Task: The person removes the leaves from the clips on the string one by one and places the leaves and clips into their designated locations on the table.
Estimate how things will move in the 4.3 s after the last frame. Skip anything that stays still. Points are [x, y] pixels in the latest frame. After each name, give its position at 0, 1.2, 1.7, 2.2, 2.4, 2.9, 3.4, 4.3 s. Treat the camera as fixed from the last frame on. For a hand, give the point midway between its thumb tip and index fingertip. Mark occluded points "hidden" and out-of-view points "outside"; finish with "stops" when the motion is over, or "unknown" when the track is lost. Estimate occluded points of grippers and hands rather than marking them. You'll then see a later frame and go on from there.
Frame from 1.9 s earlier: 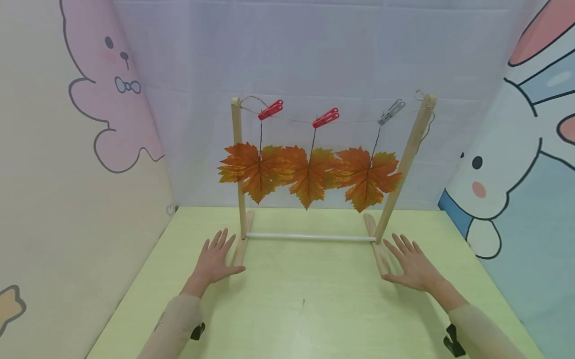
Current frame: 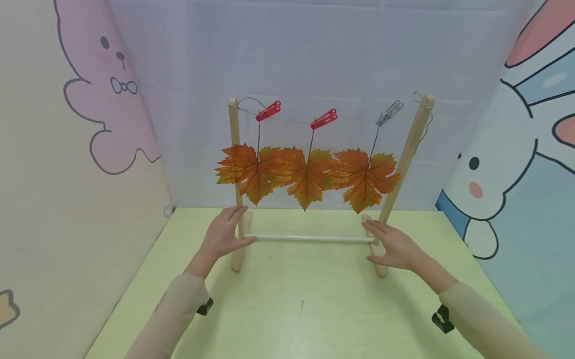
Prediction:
left hand: [250, 224] [255, 197] [262, 185] [260, 165] [259, 157] [261, 145] [260, 139] [259, 139]
right hand: [363, 240] [355, 219] [349, 212] [339, 207] [333, 207] [321, 208] [311, 196] [300, 162]

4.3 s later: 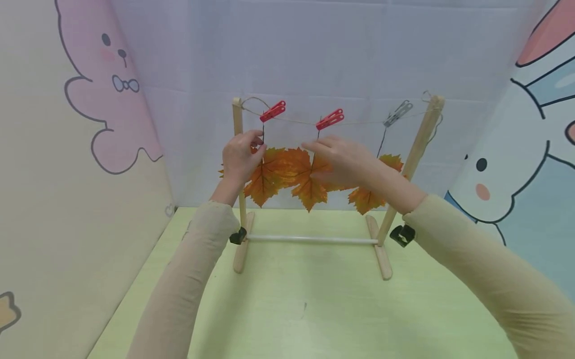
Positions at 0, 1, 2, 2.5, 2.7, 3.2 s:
right hand: [306, 163] [287, 121] [279, 105] [275, 108] stops

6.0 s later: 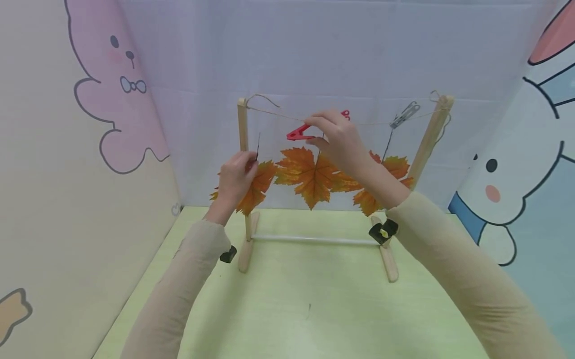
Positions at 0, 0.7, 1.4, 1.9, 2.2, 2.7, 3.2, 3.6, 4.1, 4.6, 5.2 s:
orange maple leaf: [254, 185] [240, 204] [229, 219] [219, 232] [215, 242] [212, 253] [213, 256] [211, 261] [211, 273] [209, 283] [208, 287]
red clothespin: [300, 134] [328, 160] [345, 180] [350, 196] [351, 201] [355, 209] [362, 213] [367, 221] [374, 235] [381, 242] [382, 248]
left hand: [255, 159] [244, 174] [232, 188] [222, 197] [219, 203] [215, 212] [213, 216] [213, 222] [216, 233] [214, 244] [211, 249]
right hand: [303, 131] [330, 158] [348, 183] [355, 198] [357, 202] [361, 211] [367, 215] [372, 224] [379, 238] [385, 246] [386, 252]

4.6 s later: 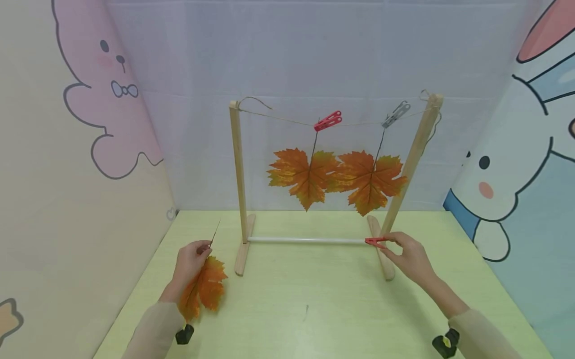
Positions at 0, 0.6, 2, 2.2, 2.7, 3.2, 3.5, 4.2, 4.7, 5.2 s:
orange maple leaf: [205, 286] [205, 291] [203, 298] [202, 300] [200, 304] [201, 304] [200, 305] [195, 305] stops
red clothespin: [376, 241] [377, 247] [371, 264] [371, 267] [370, 272] [374, 274] [372, 275] [369, 273] stops
left hand: [209, 247] [207, 252] [213, 263] [213, 265] [213, 271] [213, 270] [215, 269] [223, 272] [226, 276] [225, 278]
right hand: [380, 245] [382, 251] [376, 267] [376, 270] [375, 275] [377, 276] [375, 278] stops

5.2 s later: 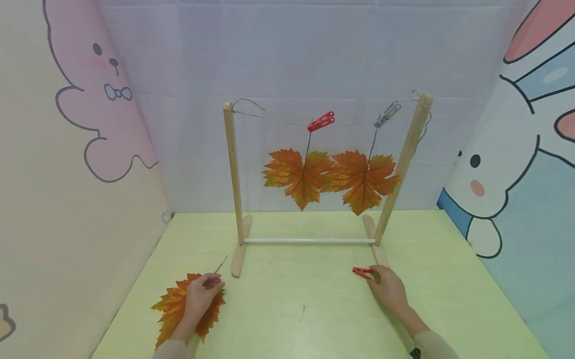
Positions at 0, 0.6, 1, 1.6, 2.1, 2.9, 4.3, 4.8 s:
left hand: [221, 280] [222, 279] [232, 264] [245, 231] [258, 217] [268, 203] [292, 173] [302, 162]
right hand: [367, 275] [368, 275] [369, 269] [367, 252] [363, 242] [357, 225] [343, 187] [337, 172]

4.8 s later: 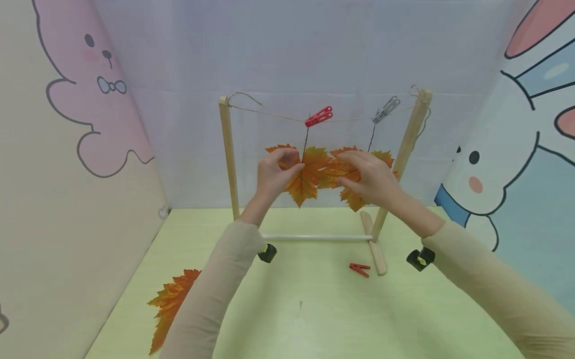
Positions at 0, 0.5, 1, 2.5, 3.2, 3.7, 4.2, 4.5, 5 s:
orange maple leaf: [304, 177] [304, 177] [304, 177] [305, 179] [308, 180] [303, 180] [295, 179] [291, 182] [279, 191]
red clothespin: [319, 117] [319, 117] [319, 117] [319, 117] [319, 118] [317, 119] [319, 113] [324, 106] [326, 105]
left hand: [299, 159] [305, 147] [307, 142] [309, 146] [310, 147] [307, 148] [300, 150] [296, 155] [285, 164]
right hand: [335, 169] [336, 157] [338, 150] [329, 115] [322, 112] [321, 113] [322, 110] [329, 103] [331, 102]

